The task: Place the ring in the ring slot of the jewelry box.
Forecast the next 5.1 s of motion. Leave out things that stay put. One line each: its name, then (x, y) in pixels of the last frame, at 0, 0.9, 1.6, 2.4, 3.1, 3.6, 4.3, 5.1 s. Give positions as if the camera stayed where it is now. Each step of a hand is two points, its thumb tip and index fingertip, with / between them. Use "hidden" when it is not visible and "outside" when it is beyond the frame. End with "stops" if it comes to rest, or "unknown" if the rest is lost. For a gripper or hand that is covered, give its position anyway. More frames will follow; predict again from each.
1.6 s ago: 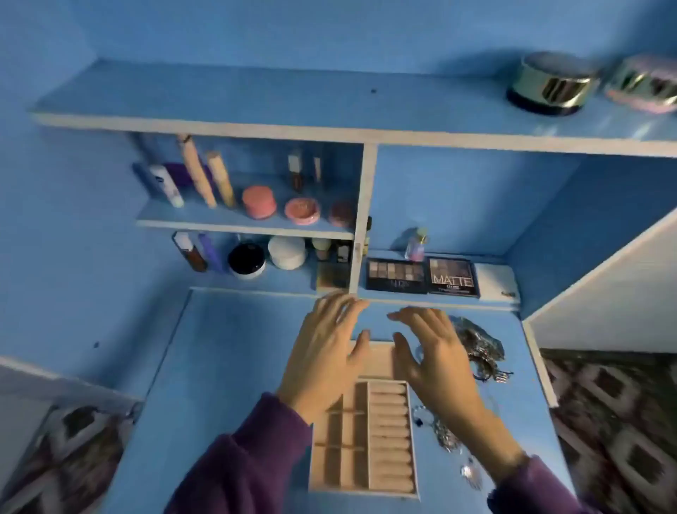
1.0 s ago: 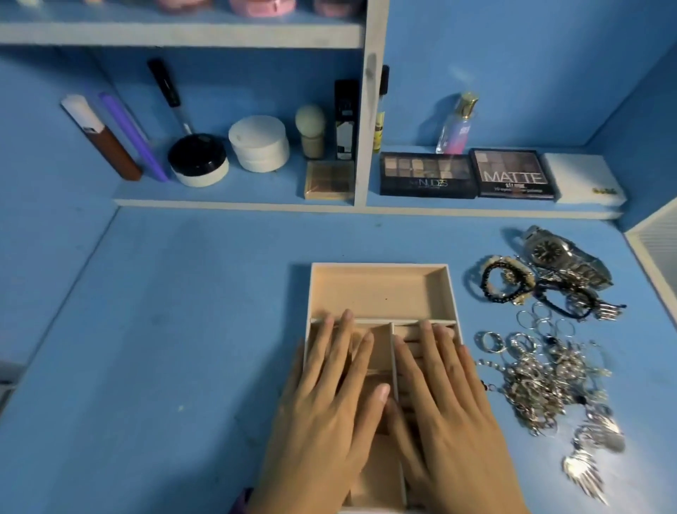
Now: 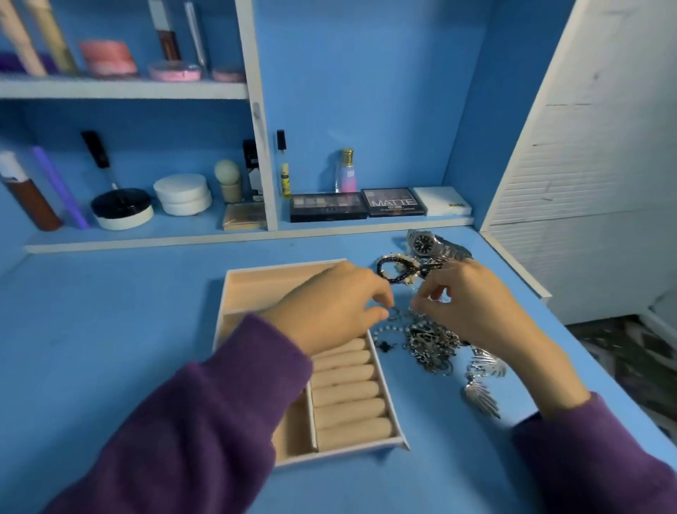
wide silver ring: (391, 314) (324, 295) (331, 308) (329, 311) hidden hidden hidden (326, 314)
ornate silver ring: (392, 307) (345, 299) (342, 308) (340, 310) hidden hidden hidden (343, 311)
thin silver ring: hidden hidden hidden hidden hidden hidden (382, 297) (325, 309)
thin silver ring: hidden hidden hidden hidden hidden hidden (417, 307) (369, 291)
left hand: (392, 300)/(398, 298) (324, 295)/(324, 297) (326, 305)/(329, 306) (328, 306)/(332, 303) (397, 299)/(410, 294) (422, 310)/(415, 300) (387, 283)/(396, 284) (328, 305)/(338, 307)
right hand: (409, 295)/(416, 298) (351, 297)/(347, 304) (349, 301)/(343, 306) (344, 306)/(340, 309) (448, 281)/(429, 279) (461, 288)/(448, 285) (414, 298)/(416, 294) (370, 291)/(368, 290)

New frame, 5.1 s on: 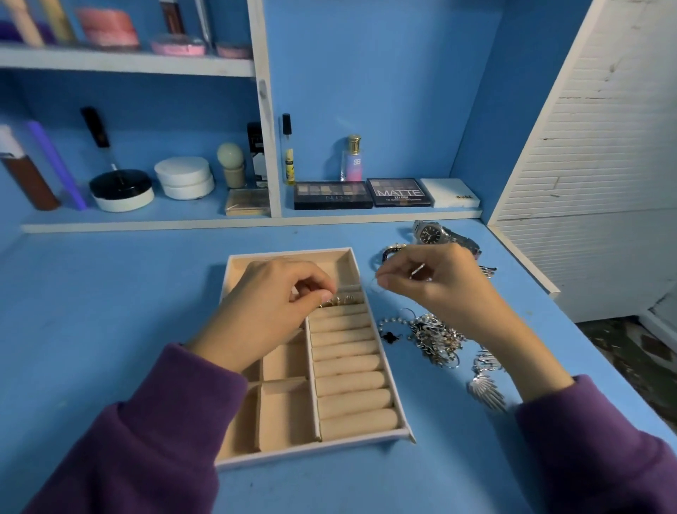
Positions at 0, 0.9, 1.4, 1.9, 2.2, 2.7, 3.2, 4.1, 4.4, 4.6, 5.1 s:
thin silver ring: (331, 297) (329, 325) (326, 325) (326, 328) (328, 331) hidden hidden hidden hidden hidden hidden
thin silver ring: (377, 280) (339, 323) (341, 323) (339, 327) (347, 329) hidden hidden hidden hidden hidden hidden
thin silver ring: hidden hidden hidden hidden hidden hidden (429, 285) (330, 323) (325, 337) (323, 338) (327, 342)
left hand: (334, 293)/(345, 294) (328, 326)/(329, 332) (327, 317)/(336, 320) (327, 318)/(333, 323) (332, 313)/(338, 309) (410, 271)/(422, 274) (431, 283)/(430, 274) (339, 315)/(339, 317) (334, 331)/(331, 334) (332, 337)/(330, 341) (332, 336)/(339, 335)
right hand: (377, 280)/(375, 278) (344, 326)/(344, 327) (348, 324)/(343, 324) (345, 329)/(339, 329) (369, 292)/(360, 290) (452, 276)/(442, 272) (429, 286)/(441, 281) (368, 299)/(370, 300) (362, 319)/(366, 322) (362, 323)/(365, 329) (362, 321)/(355, 324)

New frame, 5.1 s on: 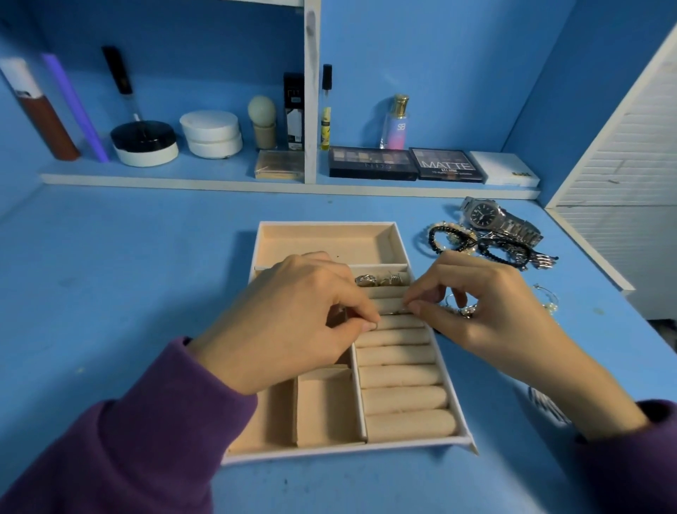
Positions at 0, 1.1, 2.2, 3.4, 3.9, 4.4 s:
left hand: (379, 321)/(387, 320) (376, 323)/(386, 323) (480, 259)/(488, 261) (477, 276)/(478, 268) (490, 267)/(491, 265) (470, 265)/(460, 275)
right hand: (412, 306)/(403, 309) (415, 294)/(409, 299) (491, 269)/(497, 265) (520, 256)/(513, 248) (519, 269)/(509, 265) (512, 279)/(514, 288)

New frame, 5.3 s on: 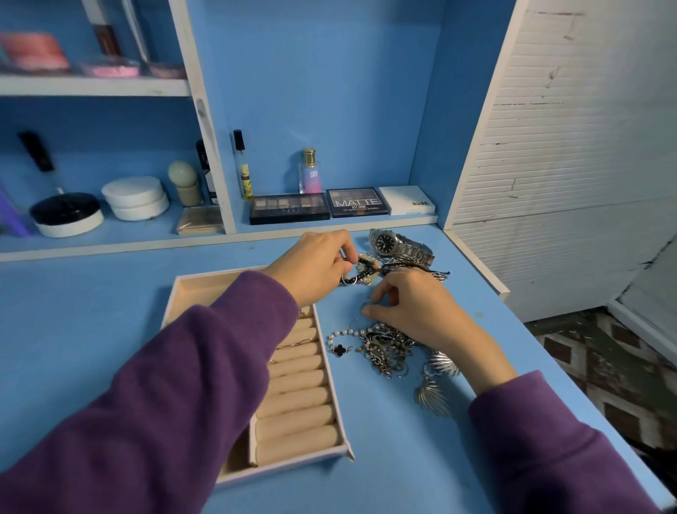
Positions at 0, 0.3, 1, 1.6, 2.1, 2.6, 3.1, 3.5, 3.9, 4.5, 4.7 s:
thin silver ring: (350, 278) (331, 275) (290, 344) (293, 355) (292, 355) hidden hidden hidden hidden (286, 358) (286, 358)
thin silver ring: hidden hidden hidden hidden hidden hidden hidden hidden (352, 300) (333, 282) (331, 292)
left hand: (351, 258)/(356, 258) (326, 269)/(341, 267) (291, 343)/(290, 350) (295, 352)/(300, 354) (291, 353)/(300, 355) (291, 332)/(301, 331) (358, 301)/(367, 301) (363, 306)/(367, 314) (348, 284)/(353, 289) (338, 261)/(338, 267) (334, 273)/(334, 280)
right hand: (360, 306)/(372, 303) (358, 307)/(366, 303) (314, 343)/(313, 344) (307, 356)/(309, 359) (312, 355)/(308, 360) (338, 291)/(330, 297) (383, 272)/(376, 277) (387, 276)/(382, 277) (366, 295)/(373, 285) (361, 298)/(371, 298) (363, 301)/(367, 291)

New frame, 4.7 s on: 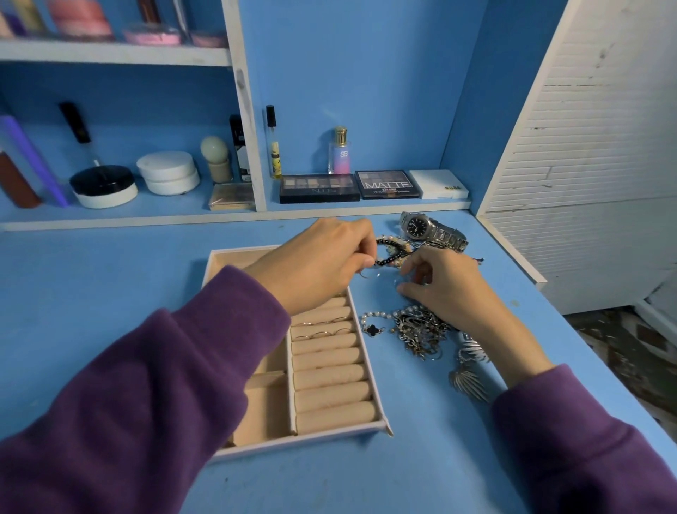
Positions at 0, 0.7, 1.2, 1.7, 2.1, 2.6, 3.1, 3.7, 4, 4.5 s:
thin silver ring: (369, 271) (319, 332) (310, 346) (313, 346) (312, 347) (312, 349) (321, 347) hidden hidden hidden
left hand: (373, 252)/(373, 259) (315, 333)/(326, 333) (308, 346)/(318, 348) (306, 347)/(316, 351) (306, 348)/(318, 351) (306, 348)/(318, 352) (316, 320)/(322, 313) (424, 273)/(435, 273) (439, 284)/(443, 284) (403, 258)/(406, 269)
right hand: (395, 283)/(400, 274) (331, 334)/(328, 339) (328, 347)/(314, 349) (335, 343)/(328, 345) (324, 350)/(315, 348) (326, 350)/(326, 349) (355, 275)/(357, 282) (464, 267)/(450, 267) (470, 264)/(449, 263) (438, 272)/(428, 274)

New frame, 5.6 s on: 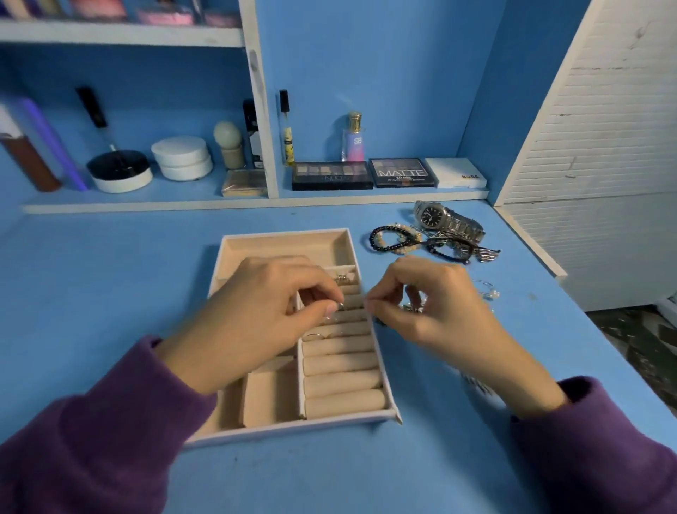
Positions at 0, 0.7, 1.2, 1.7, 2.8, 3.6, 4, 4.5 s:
thin silver ring: (341, 305) (329, 319) (329, 344) (329, 352) hidden (312, 338) hidden hidden
pearl bracelet with black clover charm: hidden hidden hidden hidden (459, 296) (407, 266) (427, 280) (391, 268)
left hand: (339, 306)/(348, 305) (315, 320)/(321, 318) (325, 342)/(328, 346) (325, 349)/(335, 347) (478, 304)/(464, 288) (394, 243)/(399, 247) (431, 291)/(431, 280) (401, 229)/(405, 234)
right hand: (373, 306)/(374, 310) (360, 327)/(353, 330) (360, 332)/(355, 336) (358, 333)/(353, 335) (506, 249)/(475, 237) (451, 272)/(435, 272) (450, 280)/(435, 278) (465, 265)/(448, 261)

